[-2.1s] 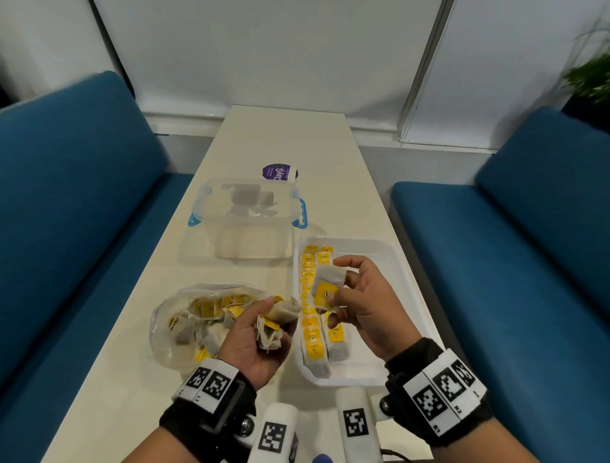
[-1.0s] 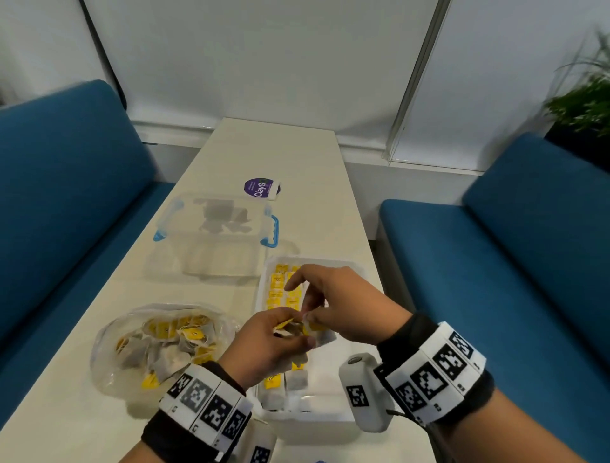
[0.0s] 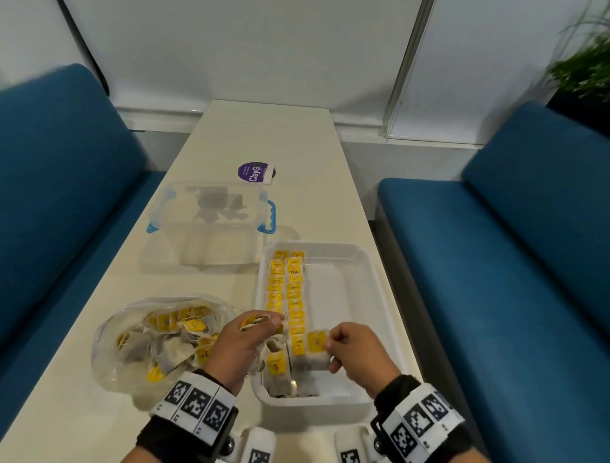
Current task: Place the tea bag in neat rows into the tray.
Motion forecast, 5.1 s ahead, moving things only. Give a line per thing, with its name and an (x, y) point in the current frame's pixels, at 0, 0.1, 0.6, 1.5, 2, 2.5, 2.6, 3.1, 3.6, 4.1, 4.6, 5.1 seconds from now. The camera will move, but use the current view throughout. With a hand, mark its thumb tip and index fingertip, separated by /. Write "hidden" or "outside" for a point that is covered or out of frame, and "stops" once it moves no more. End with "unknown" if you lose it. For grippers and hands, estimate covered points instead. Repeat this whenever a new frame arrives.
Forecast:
bunch of yellow-tagged tea bags: (264, 336) (264, 337) (264, 341) (262, 346) (274, 321) (278, 335) (280, 338) (272, 314) (283, 301) (278, 304) stops
yellow-tagged tea bag: (317, 347) (310, 357) (299, 366) stops
yellow-tagged tea bag: hidden hidden hidden (281, 329) (303, 291) (304, 318) (307, 327) (314, 273) (298, 276) (317, 248) (310, 264) (308, 254)
left hand: (279, 319)/(285, 317) (278, 323)/(283, 319) (280, 328)/(285, 325) (274, 309)/(290, 312) (293, 293)/(301, 292) (306, 307)/(314, 316) (311, 311)/(317, 322) (293, 290)/(293, 293) (301, 285)/(292, 288) (290, 280)/(291, 290) (285, 280)/(293, 284) (283, 277)/(298, 285)
right hand: (328, 337)/(329, 345) (320, 348)/(322, 357) (313, 359)/(311, 356) (279, 322)/(283, 321) (315, 271)/(312, 277) (309, 317)/(287, 296) (310, 322)/(287, 302) (317, 266)/(323, 264) (296, 282)/(309, 266) (316, 257)/(327, 251) (312, 268)/(322, 263) (287, 290)/(287, 280)

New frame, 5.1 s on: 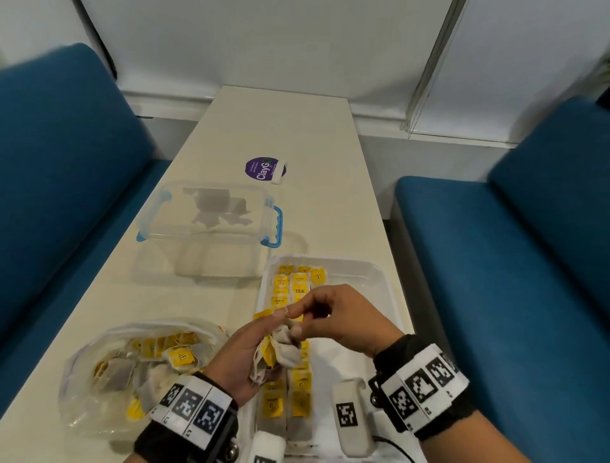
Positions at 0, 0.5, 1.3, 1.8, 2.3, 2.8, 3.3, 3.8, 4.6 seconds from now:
bunch of yellow-tagged tea bags: (274, 350) (278, 357) (271, 366) (282, 365) (281, 365) (277, 360) (273, 363) (280, 362) (282, 368)
yellow-tagged tea bag: hidden (300, 331) (296, 347) (312, 329) (301, 322) (325, 276) (319, 284) (319, 286) (320, 292)
left hand: (285, 312)/(303, 322) (290, 328)/(306, 316) (289, 334)/(306, 326) (311, 346)/(310, 338) (302, 342)/(306, 338) (291, 340)/(297, 337) (293, 339)/(296, 337) (295, 358)/(305, 330) (299, 349)/(292, 347)
right hand: (288, 330)/(289, 318) (310, 327)/(314, 314) (302, 341)/(307, 334) (306, 316)/(304, 310) (299, 341)/(310, 309) (336, 291)/(340, 281) (326, 296)/(323, 290) (308, 299)/(310, 288) (294, 327)/(305, 341)

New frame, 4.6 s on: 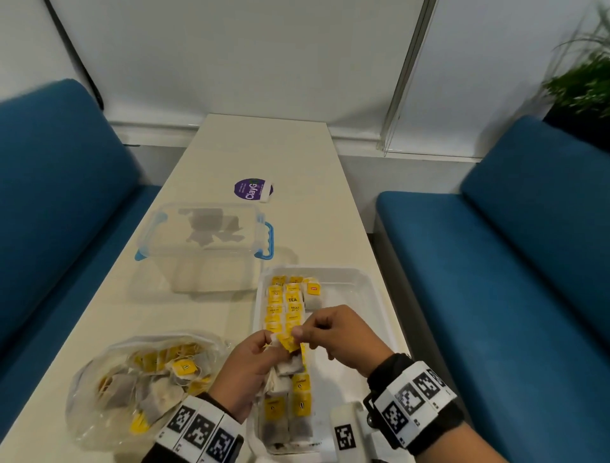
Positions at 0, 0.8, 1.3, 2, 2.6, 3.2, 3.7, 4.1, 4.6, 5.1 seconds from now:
bunch of yellow-tagged tea bags: (282, 368) (282, 352) (280, 352) (277, 362) (273, 359) (276, 364) (274, 365) (273, 361) (267, 364) (275, 362)
yellow-tagged tea bag: (289, 347) (312, 294) (312, 295) (312, 289) (312, 289) (312, 289) hidden hidden hidden hidden
yellow-tagged tea bag: hidden hidden hidden (287, 336) (307, 312) (292, 315) (316, 297) (311, 303) (312, 296) (312, 296)
yellow-tagged tea bag: hidden hidden hidden hidden hidden hidden hidden hidden (276, 349) (299, 334)
left hand: (296, 348)/(290, 347) (292, 346)/(282, 347) (286, 342)/(282, 345) (290, 333)/(295, 335) (293, 341)/(287, 324) (292, 333)/(285, 345) (287, 341)/(290, 335) (281, 332)/(289, 328) (280, 314)/(292, 313) (284, 325)/(296, 324)
right hand: (291, 327)/(302, 338) (317, 294)/(319, 294) (322, 296)/(319, 298) (292, 321)/(301, 329) (308, 301)/(312, 306) (297, 338)/(307, 314) (327, 310)/(329, 302) (319, 310)/(319, 301) (278, 356)/(284, 332) (307, 327)/(305, 327)

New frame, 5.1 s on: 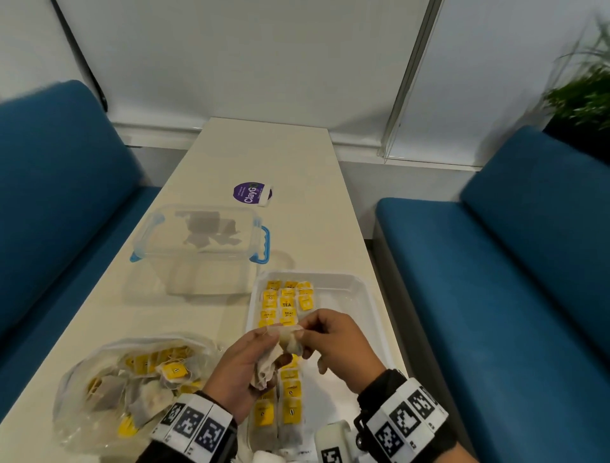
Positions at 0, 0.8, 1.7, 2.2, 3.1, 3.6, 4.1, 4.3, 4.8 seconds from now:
bunch of yellow-tagged tea bags: (266, 368) (270, 359) (263, 368) (273, 371) (264, 367) (258, 371) (233, 403) (233, 402) hidden
yellow-tagged tea bag: (291, 340) (291, 339) (303, 319) (296, 332) (306, 321) hidden hidden hidden hidden
left hand: (276, 331)/(288, 330) (288, 363)/(280, 331) (280, 356)/(273, 326) (289, 346)/(290, 341) (266, 343)/(273, 338) (254, 327)/(275, 332) (260, 367)/(265, 361) (258, 369)/(262, 360) (260, 357)/(260, 341)
right hand: (299, 333)/(297, 333) (293, 326)/(295, 334) (303, 316)/(302, 319) (298, 315)/(302, 315) (318, 329)/(312, 323) (275, 334)/(288, 325) (271, 357)/(274, 341) (275, 354)/(275, 336) (279, 348)/(270, 331)

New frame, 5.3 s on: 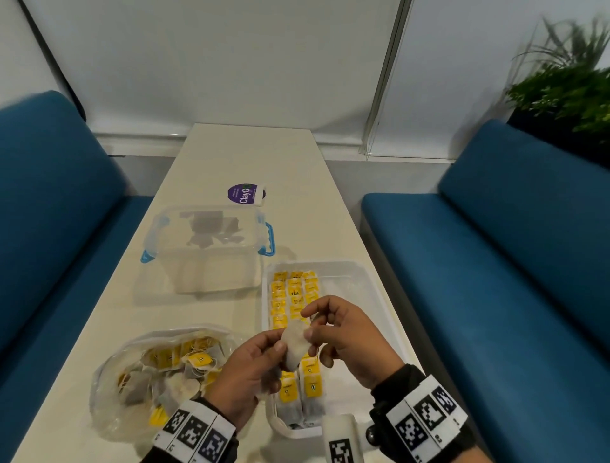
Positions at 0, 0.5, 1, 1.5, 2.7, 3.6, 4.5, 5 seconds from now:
yellow-tagged tea bag: (295, 344) (309, 350) (326, 307) (317, 316) (318, 309) (318, 309) hidden hidden
yellow-tagged tea bag: hidden hidden (281, 359) (280, 360) (300, 348) (305, 334) (320, 322) (320, 323)
left hand: (293, 346)/(297, 337) (306, 338)/(316, 330) (289, 325)/(298, 324) (286, 327)/(295, 326) (292, 347)/(293, 340) (306, 353)/(301, 351) (261, 371)/(290, 337) (223, 345)/(234, 334)
right hand: (304, 335)/(301, 318) (318, 344)/(311, 338) (330, 300)/(326, 297) (318, 304)/(326, 292) (312, 340)/(314, 324) (299, 352)/(311, 326) (327, 321)/(325, 318) (261, 309)/(265, 300)

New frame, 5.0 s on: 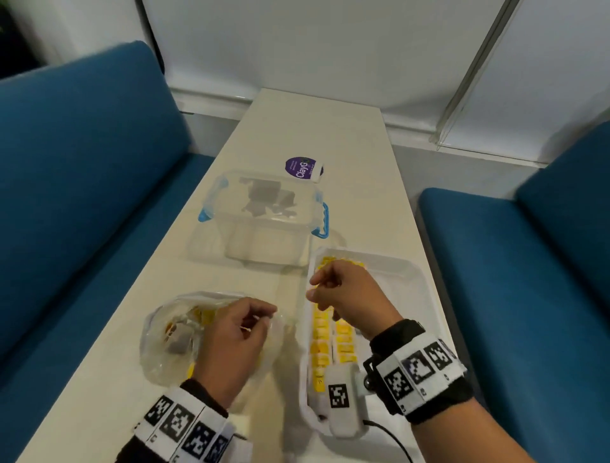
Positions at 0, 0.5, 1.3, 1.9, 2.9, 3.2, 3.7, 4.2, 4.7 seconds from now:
bunch of yellow-tagged tea bags: hidden hidden (191, 335) (278, 295) (343, 328) (347, 333) (335, 330) (346, 341) (338, 340)
yellow-tagged tea bag: hidden hidden hidden hidden (365, 301) (373, 311) (384, 295) (371, 307) (364, 301)
left hand: (266, 321)/(279, 314) (163, 370)/(176, 318) (175, 359)/(166, 310) (244, 255)/(288, 260) (357, 297)/(359, 300) (368, 310)/(368, 314) (350, 305)/(349, 302) (373, 325)/(364, 328) (358, 315)/(354, 319)
right hand: (309, 294)/(316, 286) (228, 336)/(231, 348) (216, 334)/(215, 338) (258, 301)/(267, 271) (378, 297)/(370, 286) (373, 314)/(365, 296) (387, 281)/(393, 283) (361, 290)/(368, 288) (363, 318)/(383, 302)

